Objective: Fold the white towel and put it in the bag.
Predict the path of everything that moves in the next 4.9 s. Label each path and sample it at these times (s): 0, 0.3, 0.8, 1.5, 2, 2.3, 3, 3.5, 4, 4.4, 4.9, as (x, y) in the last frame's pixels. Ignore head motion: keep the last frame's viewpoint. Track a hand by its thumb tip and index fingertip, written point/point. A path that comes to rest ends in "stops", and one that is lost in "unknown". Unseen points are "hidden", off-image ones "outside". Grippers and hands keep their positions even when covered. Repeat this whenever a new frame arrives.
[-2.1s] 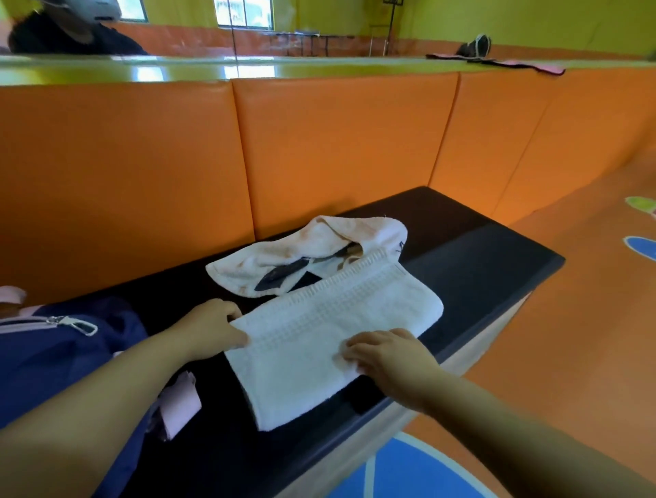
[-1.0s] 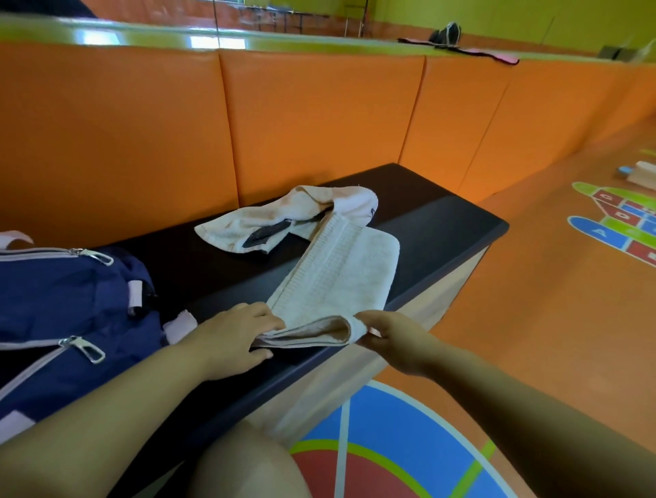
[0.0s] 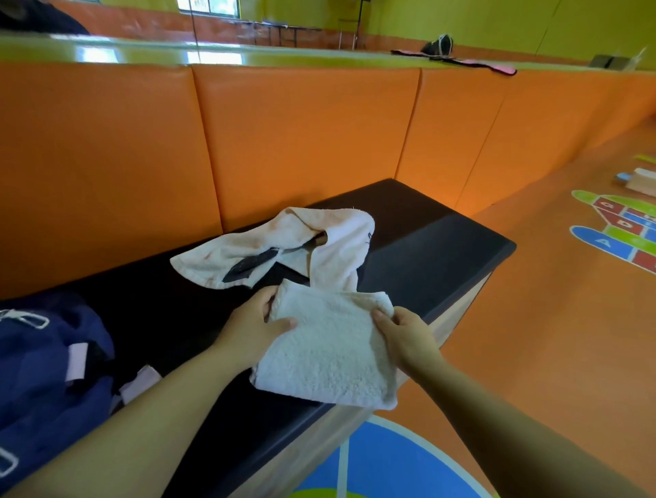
plain white towel: (328, 346) (327, 344) (333, 341) (323, 361) (322, 397) (296, 413) hidden hidden hidden hidden hidden
navy duffel bag with pink straps: (46, 380) (46, 380) (46, 380) (46, 380) (46, 380) (46, 380) (46, 380) outside outside outside outside
left hand: (298, 320)/(295, 292) (302, 315)/(286, 269) (299, 392)/(304, 334) (302, 337)/(271, 314) (293, 402)/(286, 357) (243, 423)/(249, 388) unknown
right hand: (373, 306)/(371, 322) (374, 310)/(388, 315) (350, 417)/(346, 343) (343, 343)/(365, 323) (348, 404)/(354, 373) (330, 402)/(335, 374) outside outside outside outside unknown

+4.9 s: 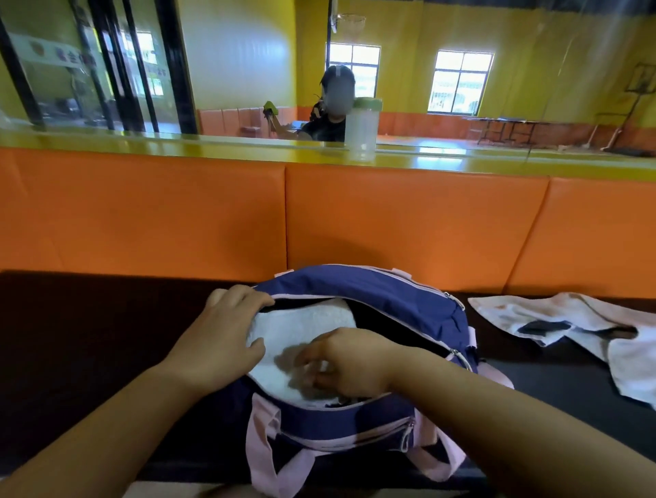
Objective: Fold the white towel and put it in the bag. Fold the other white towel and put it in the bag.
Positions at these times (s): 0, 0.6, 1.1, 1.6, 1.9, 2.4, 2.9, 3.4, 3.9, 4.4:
plain white towel: (290, 344) (356, 342) stops
white towel with mug print and lettering: (589, 323) (589, 323) (589, 323) (623, 369) (614, 388) (569, 369) (564, 379) (570, 380) (530, 373) (567, 355)
navy duffel bag with pink straps: (343, 370) (302, 340) stops
left hand: (263, 333)/(276, 297) (461, 350)/(463, 351) (578, 367)/(583, 371) (628, 350)/(599, 340) outside/(646, 377) (554, 363)/(590, 334) (584, 373)/(567, 360) (520, 331)/(521, 337) (493, 319)/(493, 319) (514, 280)/(507, 288)
right hand: (310, 377)/(290, 360) (574, 387)/(554, 373) outside outside/(632, 415) outside outside/(642, 394) (633, 408)/(648, 402) outside (610, 391)/(632, 397) outside

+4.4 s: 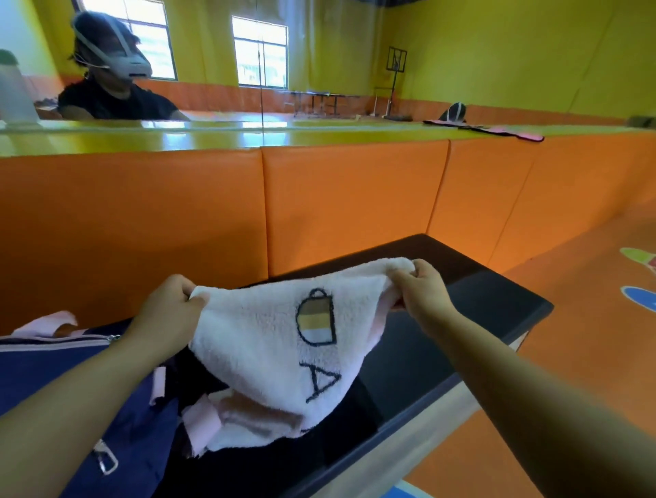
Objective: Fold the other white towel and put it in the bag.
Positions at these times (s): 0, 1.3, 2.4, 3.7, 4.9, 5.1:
white towel with mug print and lettering: (292, 344) (335, 259) (333, 297) (338, 392) (337, 360) (337, 361)
left hand: (203, 289)/(198, 301) (150, 122)/(145, 86) (43, 93)/(36, 77) (209, 406)/(216, 406) (266, 313)/(260, 303) (291, 329)/(298, 308)
right hand: (393, 272)/(392, 272) (519, 134)/(524, 96) (626, 145)/outside (479, 390)/(470, 394) (408, 314)/(412, 321) (396, 312)/(408, 299)

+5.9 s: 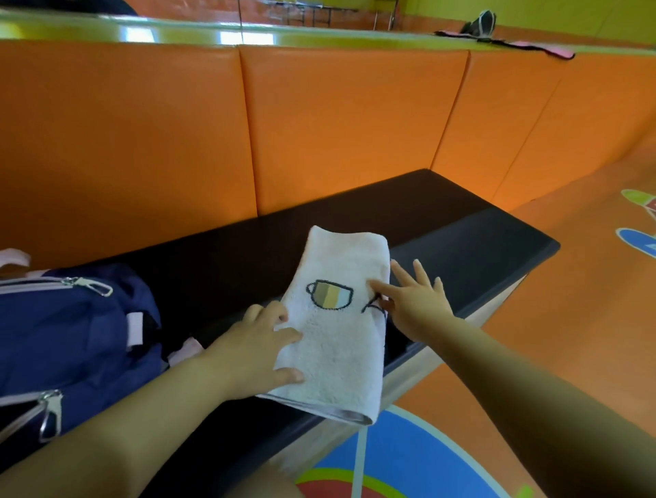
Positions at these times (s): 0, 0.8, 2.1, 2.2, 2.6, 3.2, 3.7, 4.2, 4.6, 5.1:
white towel with mug print and lettering: (336, 323) (330, 324) (355, 298) (355, 299) (351, 306) (348, 325) (352, 348) (342, 339) (113, 299) outside
navy duffel bag with pink straps: (72, 349) (72, 349) (72, 349) (72, 349) (72, 349) (72, 349) (72, 349) (72, 349) (72, 349) outside
left hand: (314, 381)/(303, 333) (305, 418)/(303, 354) (349, 314)/(338, 287) (343, 340)/(337, 290) (331, 328)/(330, 314) (328, 306)/(304, 299) (329, 357)/(326, 323) (237, 386)/(243, 341) outside outside
right hand: (384, 301)/(367, 281) (368, 353)/(357, 352) (389, 270)/(407, 268) (388, 271)/(398, 262) (368, 347)/(368, 308) (361, 302)/(381, 291) (370, 365)/(379, 343) (367, 351)/(384, 323) (129, 347)/(197, 304) outside

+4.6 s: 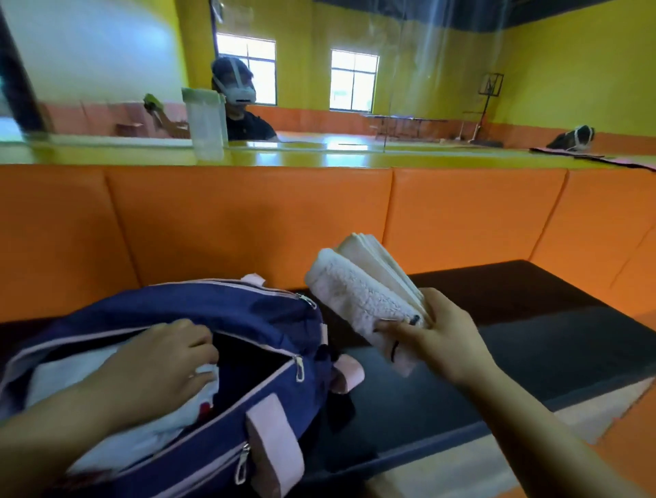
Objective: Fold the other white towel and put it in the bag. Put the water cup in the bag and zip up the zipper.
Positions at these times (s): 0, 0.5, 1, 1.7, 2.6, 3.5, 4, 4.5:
white towel with mug print and lettering: (367, 298) (202, 308) (202, 349) (220, 345) (213, 367) hidden hidden hidden
navy duffel bag with pink straps: (184, 390) (157, 412) (148, 405) (174, 403) (165, 415) hidden hidden hidden
translucent water cup with green lid: (204, 124) (204, 124) (204, 124) (204, 124) (204, 124) (204, 124) (199, 126) (173, 136)
left hand: (210, 380)/(202, 380) (11, 434)/(56, 362) (32, 390)/(104, 302) outside/(92, 329) (126, 424)/(147, 404) (148, 177)/(143, 147) (151, 173)/(147, 147) (147, 212)/(143, 193)
right hand: (380, 321)/(402, 310) (205, 362)/(224, 310) (240, 367)/(237, 330) (246, 375)/(215, 342) (213, 398)/(198, 379) (212, 128)/(212, 90) (186, 111)/(192, 87) (170, 159)/(159, 90)

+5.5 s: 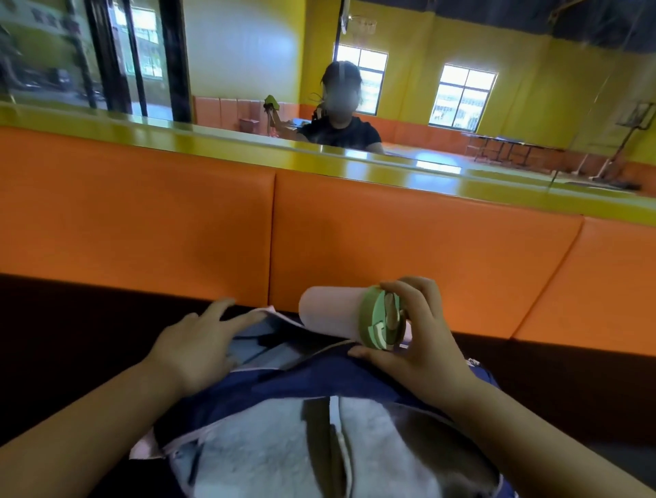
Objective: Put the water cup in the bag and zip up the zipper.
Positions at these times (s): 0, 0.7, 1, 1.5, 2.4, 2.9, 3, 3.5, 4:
navy duffel bag with pink straps: (328, 411) (318, 395) (317, 398) (339, 423) (346, 446) (356, 454) (358, 455) (357, 459) (352, 474)
translucent water cup with green lid: (354, 314) (270, 339) (278, 338) (299, 335) (299, 335) (299, 335) (299, 335) (299, 335) hidden
left hand: (239, 351)/(268, 302) (245, 363)/(277, 275) (233, 361)/(274, 281) (295, 355)/(297, 326) (405, 336)/(406, 329) (481, 415)/(453, 383) (487, 424)/(455, 384) (462, 397)/(458, 401) (342, 357)/(344, 372)
right hand: (354, 351)/(377, 280) (288, 349)/(266, 331) (301, 358)/(275, 348) (370, 361)/(363, 353) (477, 380)/(490, 407) (487, 382)/(490, 390) (493, 388)/(484, 388) (475, 430)/(465, 377) (496, 403)/(493, 385)

